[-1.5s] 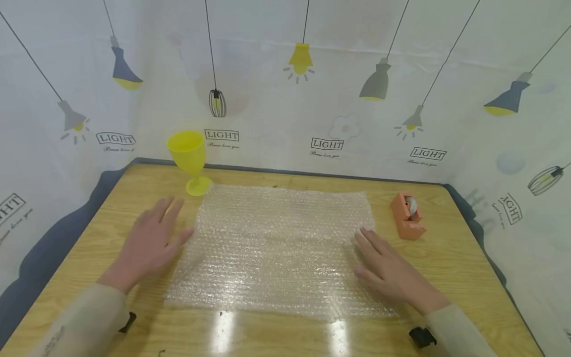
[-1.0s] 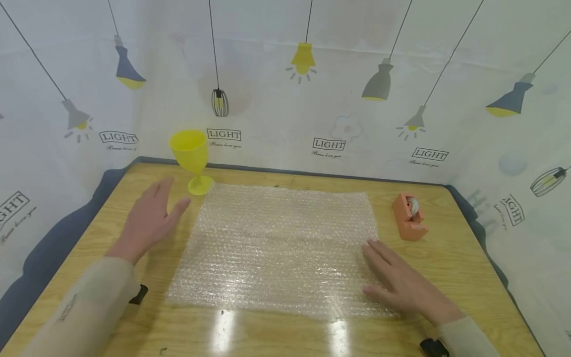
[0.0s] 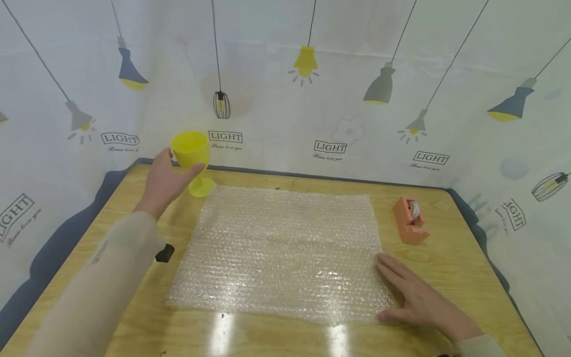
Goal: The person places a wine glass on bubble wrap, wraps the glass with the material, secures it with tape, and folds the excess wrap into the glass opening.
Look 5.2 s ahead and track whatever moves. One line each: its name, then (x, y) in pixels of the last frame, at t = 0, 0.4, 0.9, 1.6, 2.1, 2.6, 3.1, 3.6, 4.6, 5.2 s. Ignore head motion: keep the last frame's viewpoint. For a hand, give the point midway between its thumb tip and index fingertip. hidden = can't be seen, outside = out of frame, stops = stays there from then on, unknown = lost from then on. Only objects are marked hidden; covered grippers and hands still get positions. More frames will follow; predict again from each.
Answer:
yellow plastic wine glass: (194, 163) (193, 161) (194, 161) (184, 155) (184, 155) (189, 162) (199, 170) (212, 179) (239, 196) (258, 206)
clear bubble wrap sheet: (285, 250) (285, 250) (284, 250) (278, 247) (275, 245) (269, 243) (265, 242) (261, 240) stops
left hand: (195, 157) (196, 154) (195, 152) (187, 144) (185, 141) (190, 147) (201, 154) (213, 165) (243, 184) (262, 194)
right hand: (372, 282) (371, 285) (371, 284) (366, 282) (362, 280) (356, 276) (352, 275) (349, 274) (343, 271) (343, 272)

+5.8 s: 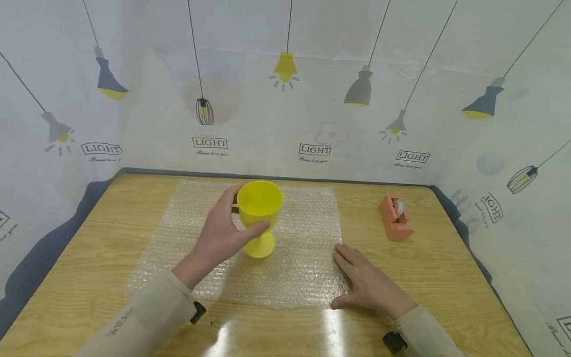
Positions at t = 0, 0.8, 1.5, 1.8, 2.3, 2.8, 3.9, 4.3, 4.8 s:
yellow plastic wine glass: (260, 217) (289, 228) (310, 235) (316, 238) (318, 241) (319, 245) (319, 248) (321, 249) (324, 250)
left hand: (263, 205) (291, 215) (311, 220) (317, 220) (317, 214) (319, 220) (315, 216) (321, 227) (324, 229)

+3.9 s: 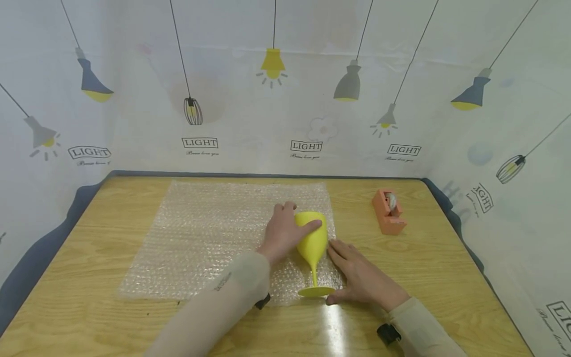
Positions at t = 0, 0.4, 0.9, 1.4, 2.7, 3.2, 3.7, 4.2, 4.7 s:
yellow plastic wine glass: (312, 245) (315, 246) (317, 246) (320, 246) (316, 246) (308, 245) (302, 245) (295, 246) (290, 246)
left hand: (308, 213) (314, 223) (317, 225) (322, 226) (314, 227) (304, 229) (296, 229) (299, 217) (295, 217)

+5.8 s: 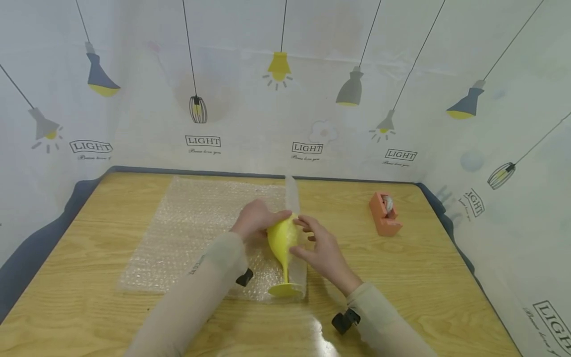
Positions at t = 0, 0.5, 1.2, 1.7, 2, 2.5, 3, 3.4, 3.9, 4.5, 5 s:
yellow plastic wine glass: (282, 245) (279, 245) (273, 245) (272, 245) (270, 245) (269, 245) stops
left hand: (283, 217) (276, 219) (264, 216) (262, 217) (259, 216) (265, 218) (271, 230) (270, 226) (268, 225) (267, 228) (259, 230)
right hand: (294, 229) (288, 229) (279, 223) (280, 220) (276, 220) (274, 221) (275, 220) (285, 220) (279, 222) (281, 224) (276, 228)

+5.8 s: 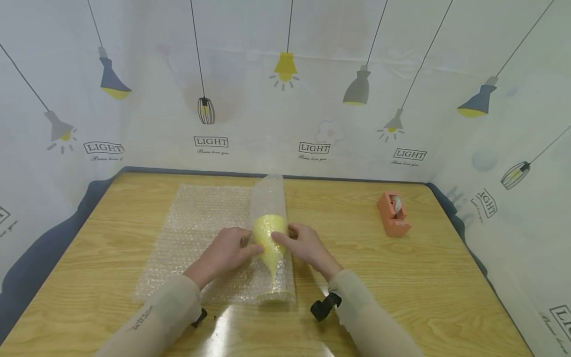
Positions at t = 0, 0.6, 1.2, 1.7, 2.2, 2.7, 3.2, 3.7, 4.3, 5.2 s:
yellow plastic wine glass: (270, 249) (269, 248) (268, 248) (266, 248) (266, 247) (265, 248) (263, 249) (260, 249) (256, 249) (255, 249)
left hand: (258, 247) (260, 246) (253, 238) (256, 234) (262, 240) (268, 240) (265, 235) (261, 236) (253, 240) (248, 234)

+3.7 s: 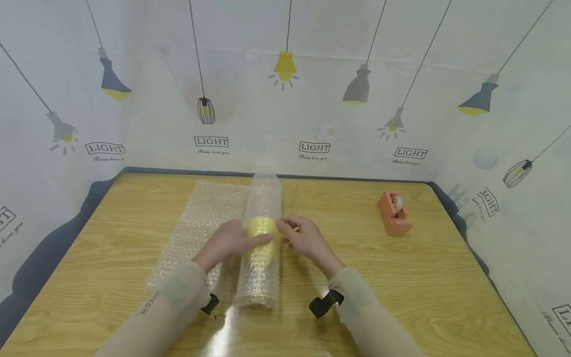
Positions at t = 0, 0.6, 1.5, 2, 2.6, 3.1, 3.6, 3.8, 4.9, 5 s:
clear bubble wrap sheet: (237, 242) (236, 242) (237, 242) (251, 246) (253, 246) (252, 246) stops
left hand: (261, 236) (253, 240) (249, 233) (261, 239) (264, 239) (264, 240) (257, 240) (251, 239) stops
right hand: (278, 222) (277, 228) (272, 230) (281, 225) (281, 227) (280, 227) (280, 228) (278, 229) (271, 234) (271, 234)

